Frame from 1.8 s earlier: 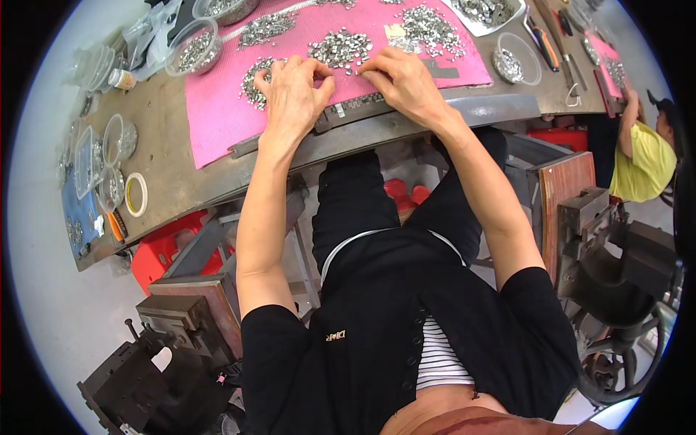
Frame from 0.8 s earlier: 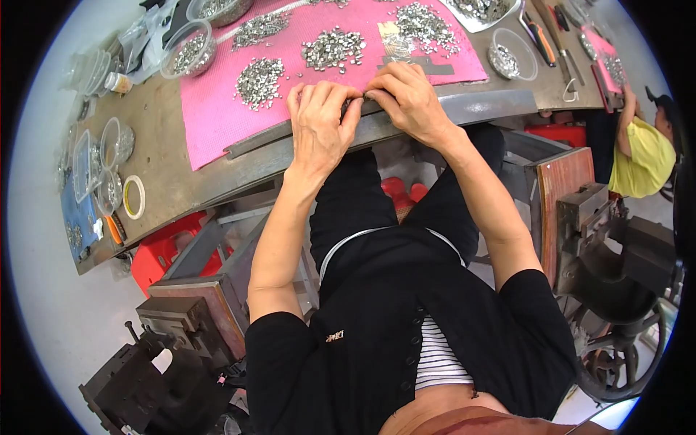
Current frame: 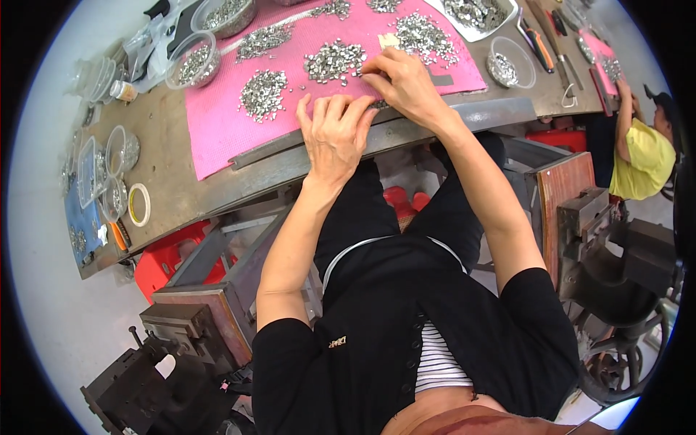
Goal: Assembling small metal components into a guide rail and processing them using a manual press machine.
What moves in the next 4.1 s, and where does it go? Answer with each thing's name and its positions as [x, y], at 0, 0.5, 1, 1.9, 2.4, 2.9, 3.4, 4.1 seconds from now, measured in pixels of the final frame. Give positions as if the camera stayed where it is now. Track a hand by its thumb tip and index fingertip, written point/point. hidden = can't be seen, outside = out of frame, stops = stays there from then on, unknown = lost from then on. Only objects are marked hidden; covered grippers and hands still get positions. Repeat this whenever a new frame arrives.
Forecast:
left hand: [373, 113]/[367, 101] [373, 112]/[365, 101] [369, 108]/[365, 96] [337, 95]/[332, 87] [339, 91]/[338, 85] [370, 102]/[367, 96] [366, 108]/[363, 97] [358, 116]/[352, 106]
right hand: [368, 75]/[369, 70] [377, 88]/[378, 85] [373, 73]/[369, 65] [360, 84]/[362, 78] [358, 86]/[362, 79] [394, 89]/[393, 87] [368, 73]/[369, 71] [387, 103]/[385, 96]

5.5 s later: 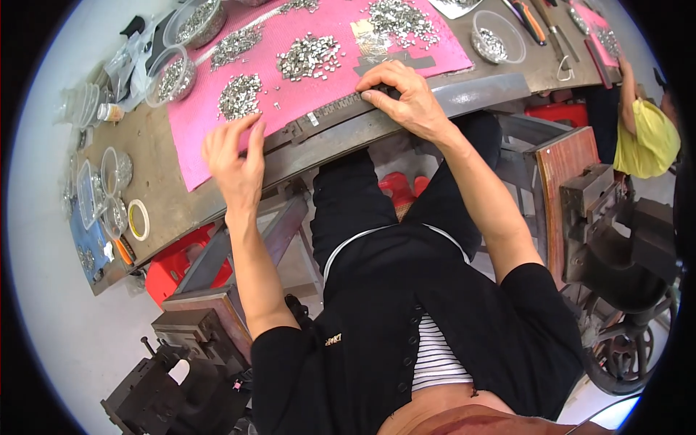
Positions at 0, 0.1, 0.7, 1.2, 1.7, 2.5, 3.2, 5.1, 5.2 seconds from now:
hinged metal guide rail: [324, 115] [324, 115] [320, 116] [340, 108] [360, 103] [346, 116] stops
left hand: [263, 125]/[257, 115] [253, 151]/[242, 138] [246, 165]/[234, 150] [304, 139]/[282, 87] [352, 114]/[350, 89] [354, 121]/[337, 91] stops
right hand: [368, 96]/[364, 88] [369, 96]/[364, 88] [369, 93]/[362, 88] [387, 80]/[383, 68] [398, 97]/[394, 85] outside [358, 75]/[358, 68] [372, 99]/[372, 94] [371, 99]/[372, 94]

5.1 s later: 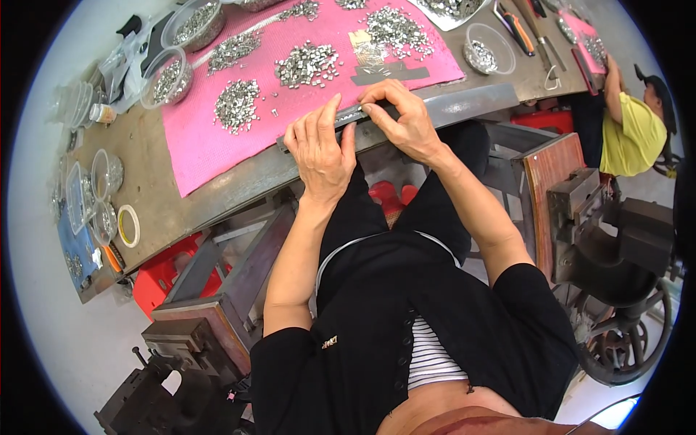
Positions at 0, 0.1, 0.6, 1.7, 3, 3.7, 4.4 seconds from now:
left hand: [350, 125]/[336, 95] [349, 125]/[335, 95] [351, 131]/[337, 98] [299, 19]/[298, 17] [324, 93]/[324, 87] [325, 109]/[324, 104] [346, 113]/[343, 107]
right hand: [367, 108]/[367, 103] [366, 108]/[367, 104] [376, 123]/[367, 114] [310, 22]/[312, 18] [348, 87]/[346, 78] [357, 109]/[360, 104] [371, 105]/[369, 98]

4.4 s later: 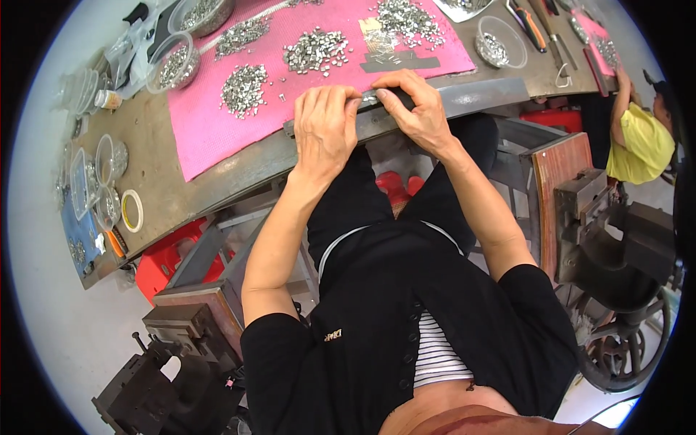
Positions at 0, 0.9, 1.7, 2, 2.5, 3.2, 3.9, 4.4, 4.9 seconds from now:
left hand: [355, 102]/[353, 95] [344, 114]/[342, 94] [162, 145]/[185, 112] [79, 172]/[90, 157] [248, 55]/[248, 43] [301, 10]/[291, 9] [335, 87]/[329, 82] [334, 87]/[332, 81] [332, 80]/[328, 76]
right hand: [380, 95]/[379, 87] [368, 104]/[370, 98] [408, 83]/[405, 77] [410, 82]/[406, 77] [366, 37]/[363, 33] [328, 6]/[333, 4] [369, 100]/[373, 94] [380, 102]/[374, 92] [411, 55]/[414, 50]

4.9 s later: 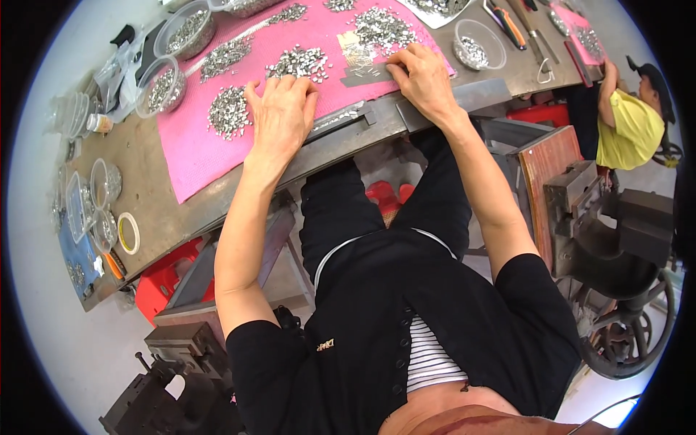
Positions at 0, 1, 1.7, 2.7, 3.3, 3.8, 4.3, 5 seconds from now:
left hand: [314, 95]/[310, 91] [322, 114]/[319, 108] [334, 115]/[332, 109] [345, 73]/[344, 67] [324, 78]/[329, 66] [316, 104]/[314, 99] [320, 114]/[319, 111] [324, 109]/[320, 107]
right hand: [391, 64]/[393, 59] [352, 114]/[352, 107] [387, 95]/[383, 87] [384, 91]/[380, 84] [345, 78]/[350, 73] [351, 109]/[352, 103] [345, 113]/[349, 105] [348, 116]/[342, 104]

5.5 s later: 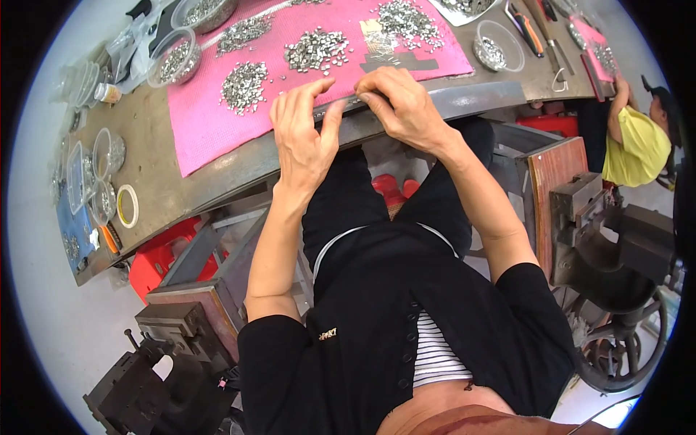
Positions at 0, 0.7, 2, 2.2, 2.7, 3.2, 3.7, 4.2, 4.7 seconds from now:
hinged metal guide rail: [343, 105] [338, 109] [334, 109] [334, 110] [333, 110] [336, 110] [335, 108] [299, 123] [299, 123]
right hand: [366, 94]/[365, 88] [363, 98]/[362, 92] [371, 101]/[364, 93] [373, 94]/[368, 84] [367, 103]/[363, 94] [376, 100]/[374, 93] [383, 97]/[381, 88] [294, 72]/[291, 68] [332, 104]/[335, 97]

